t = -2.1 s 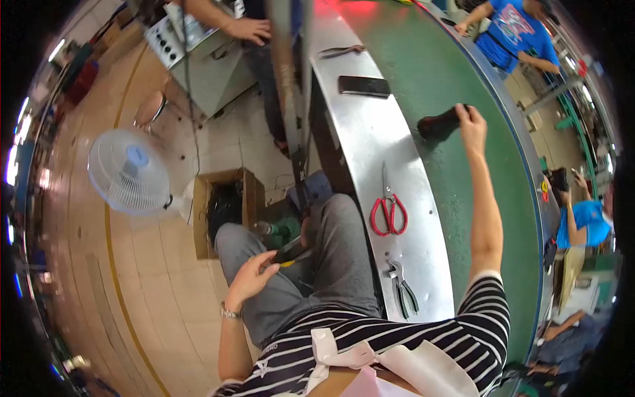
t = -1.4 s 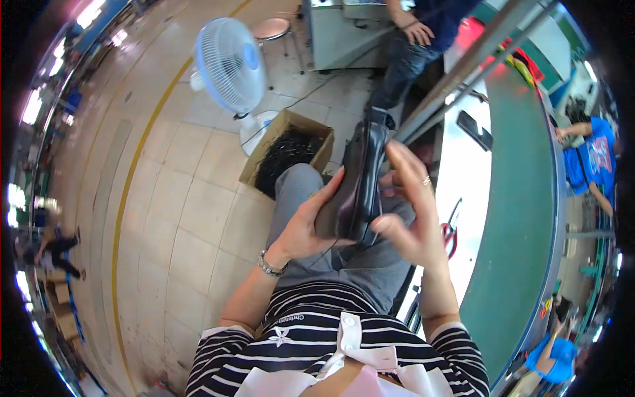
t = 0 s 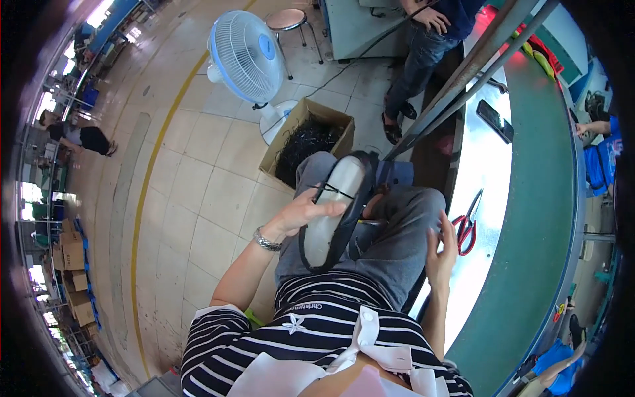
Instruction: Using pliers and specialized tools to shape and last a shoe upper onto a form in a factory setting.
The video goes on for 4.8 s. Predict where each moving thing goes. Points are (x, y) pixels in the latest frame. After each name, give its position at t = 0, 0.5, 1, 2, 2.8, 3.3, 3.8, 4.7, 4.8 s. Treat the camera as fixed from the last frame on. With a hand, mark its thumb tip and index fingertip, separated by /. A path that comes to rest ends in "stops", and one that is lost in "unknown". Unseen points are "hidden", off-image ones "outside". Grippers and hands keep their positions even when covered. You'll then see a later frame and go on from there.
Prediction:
black leather boot on a last: (337, 210) (333, 196) (357, 184) (340, 157) (337, 170) (355, 200) (363, 207) stops
green-handled lasting pliers: (434, 302) (434, 302) (434, 302) (434, 302) (442, 293) (422, 226) (390, 177) (397, 170) (397, 170)
thin black tie band: (336, 191) hidden hidden hidden hidden (366, 178) (371, 188) stops
left hand: (343, 209)/(344, 194) (338, 183)/(338, 180) (377, 216)/(380, 196) (331, 179)/(325, 174) (361, 179)/(361, 177) (355, 168)/(358, 150) (377, 161)/(385, 156) (370, 162)/(380, 151) (370, 160)/(380, 150)
right hand: (430, 231)/(441, 212) (425, 284)/(442, 277) (415, 290)/(432, 288) (420, 288)/(433, 286) (441, 272)/(438, 267) (416, 232)/(420, 213) (394, 199)/(402, 185) (397, 209)/(404, 178) (398, 210)/(404, 179)

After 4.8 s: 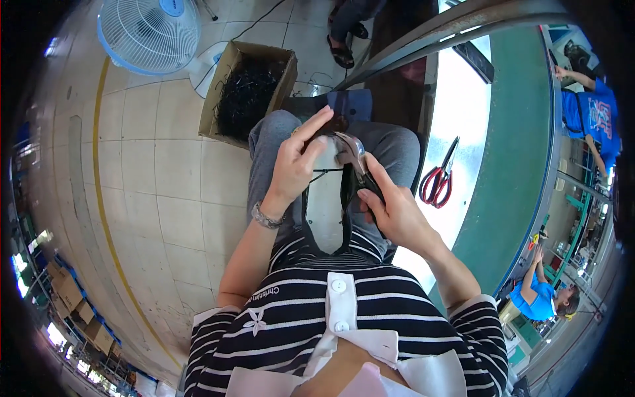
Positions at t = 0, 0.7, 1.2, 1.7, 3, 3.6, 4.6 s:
black leather boot on a last: (326, 194) (328, 187) (326, 183) (327, 181) (267, 160) (324, 154) (321, 186)
green-handled lasting pliers: (362, 171) (348, 156) (372, 153) (428, 201) (433, 242) stops
thin black tie band: (326, 170) (330, 158) (327, 152) (324, 149) hidden hidden (345, 146)
left hand: (320, 135)/(331, 115) (324, 125)/(331, 106) (310, 145)/(307, 112) (341, 156)/(302, 109) (288, 198)/(242, 170) (334, 222)/(325, 175) (315, 142)/(339, 143)
right hand: (364, 193)/(366, 150) (368, 161)/(359, 117) (362, 153)/(380, 102) (411, 205)/(441, 188) (407, 206)/(426, 190) (347, 182)/(351, 154) (343, 184)/(361, 128)

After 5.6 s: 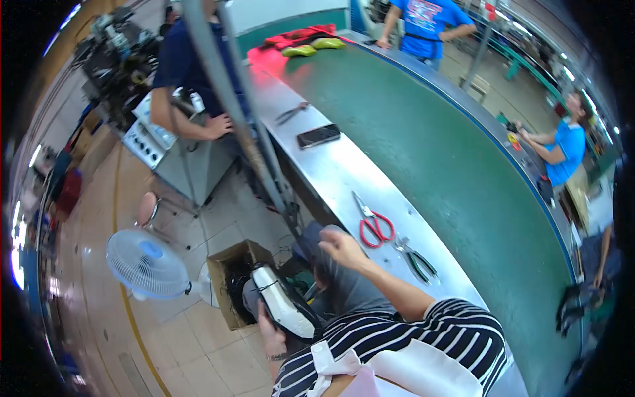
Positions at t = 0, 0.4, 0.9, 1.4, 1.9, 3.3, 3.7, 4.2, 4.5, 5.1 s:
black leather boot on a last: (281, 303) (287, 312) (288, 302) (286, 298) (285, 300) (284, 301) (284, 301) (296, 280) (299, 250) (299, 253)
green-handled lasting pliers: (414, 257) (414, 257) (414, 257) (414, 257) (414, 257) (256, 274) (256, 276) (345, 260) (344, 264) (323, 256)
red-handled scissors: (371, 219) (365, 222) (362, 235) (314, 306) (364, 263) (346, 235) stops
thin black tie band: (268, 285) (268, 285) (269, 286) (271, 284) (269, 282) (222, 352) hidden hidden hidden hidden
left hand: (259, 302)/(271, 295) (276, 283)/(246, 266) (276, 284)/(245, 277) (263, 290)/(263, 290) (262, 287)/(261, 284) (220, 361)/(211, 357) (208, 308)/(195, 305) (323, 271)/(313, 258) (306, 235)/(304, 225) (301, 219)/(298, 227)
right hand: (321, 246)/(321, 232) (369, 236)/(373, 216) (366, 245)/(363, 244) (318, 299)/(325, 323) (348, 270)/(356, 272) (278, 265)/(259, 246) (278, 270)/(262, 252) (349, 252)/(348, 234) (350, 254)/(345, 242) (327, 244)/(320, 244)

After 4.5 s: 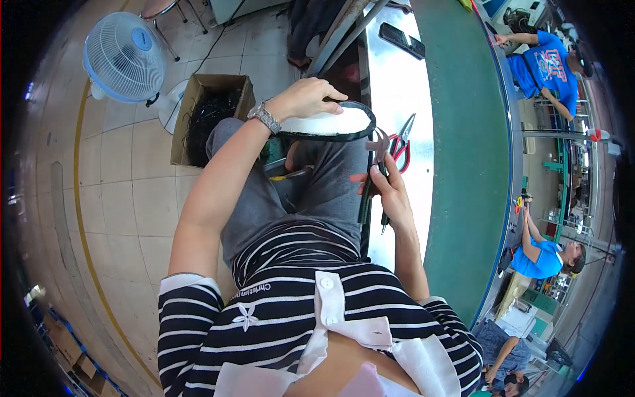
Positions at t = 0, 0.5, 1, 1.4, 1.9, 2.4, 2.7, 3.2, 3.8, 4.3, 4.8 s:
green-handled lasting pliers: (375, 174) (363, 149) (374, 142) (364, 151) (388, 92) (370, 117) (372, 111) (354, 114) (357, 115) (348, 114) (339, 138)
left hand: (341, 112)/(342, 101) (349, 93)/(335, 98) (327, 148)/(332, 87) (329, 150)/(335, 108) (333, 144)/(335, 111) (332, 141)/(334, 108) (331, 140)/(332, 107) (332, 132)/(331, 112) (333, 127)/(331, 111) (338, 132)/(335, 108) (314, 107)/(310, 87)
right hand: (375, 166)/(373, 149) (360, 137)/(349, 131) (363, 137)/(356, 119) (359, 153)/(360, 130) (372, 118)/(377, 91) (369, 120)/(376, 93) (369, 118)/(376, 90) (363, 124)/(361, 91) (361, 126)/(364, 93) (359, 123)/(361, 89) (336, 138)/(330, 123)

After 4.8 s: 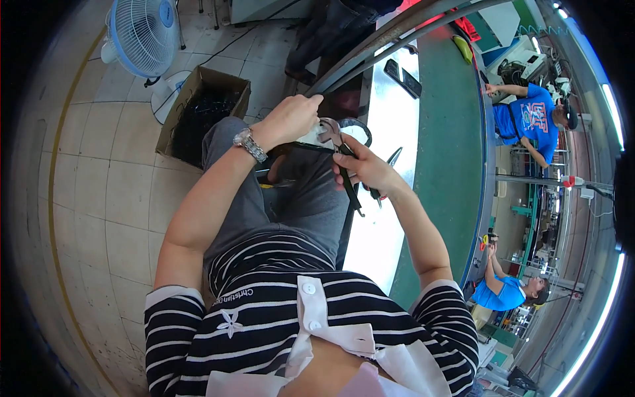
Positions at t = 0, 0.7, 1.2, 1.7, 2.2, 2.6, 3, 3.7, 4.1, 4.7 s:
black leather boot on a last: (316, 133) (315, 131) (317, 128) (312, 129) (317, 126) (310, 131) (288, 168) (270, 171) (276, 172) (276, 174)
green-handled lasting pliers: (345, 156) (347, 126) (331, 128) (338, 115) (316, 124) (330, 124) (344, 164) (285, 182) (290, 190) (293, 182)
left hand: (320, 124)/(319, 105) (305, 143)/(314, 116) (308, 142)/(314, 119) (295, 143)/(296, 109) (295, 143)/(297, 115) (292, 143)/(293, 103) (287, 182)/(257, 131) (253, 180)/(248, 172) (257, 188)/(254, 166) (271, 153)/(273, 140)
right hand: (336, 156)/(330, 142) (347, 139)/(352, 104) (334, 140)/(343, 104) (333, 134)/(345, 97) (319, 138)/(328, 102) (328, 134)/(331, 101) (337, 169)/(341, 140) (299, 200)/(277, 165) (300, 204)/(275, 173) (313, 192)/(282, 168)

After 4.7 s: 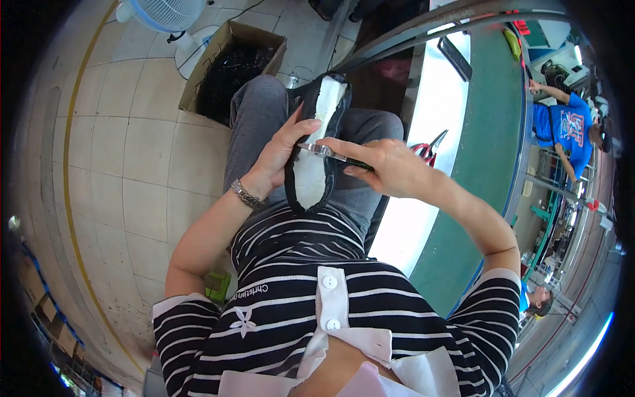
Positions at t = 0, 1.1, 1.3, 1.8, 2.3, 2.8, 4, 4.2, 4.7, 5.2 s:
green-handled lasting pliers: (337, 157) (329, 109) (326, 116) (339, 111) (331, 174) (340, 165) (331, 118) (328, 114) (328, 139) (329, 177)
left hand: (315, 121)/(315, 104) (316, 127)/(312, 101) (316, 137)/(309, 102) (315, 135)/(310, 103) (285, 129)/(307, 118) (306, 141)/(302, 114) (314, 159)/(305, 115) (314, 159)/(305, 115) (299, 150)/(301, 119) (288, 149)/(302, 130)
right hand: (357, 170)/(326, 140) (341, 129)/(317, 95) (342, 136)/(318, 100) (347, 134)/(335, 95) (341, 191)/(320, 155) (354, 182)/(326, 146) (345, 134)/(325, 98) (338, 136)/(324, 93) (346, 159)/(323, 119) (362, 178)/(304, 180)

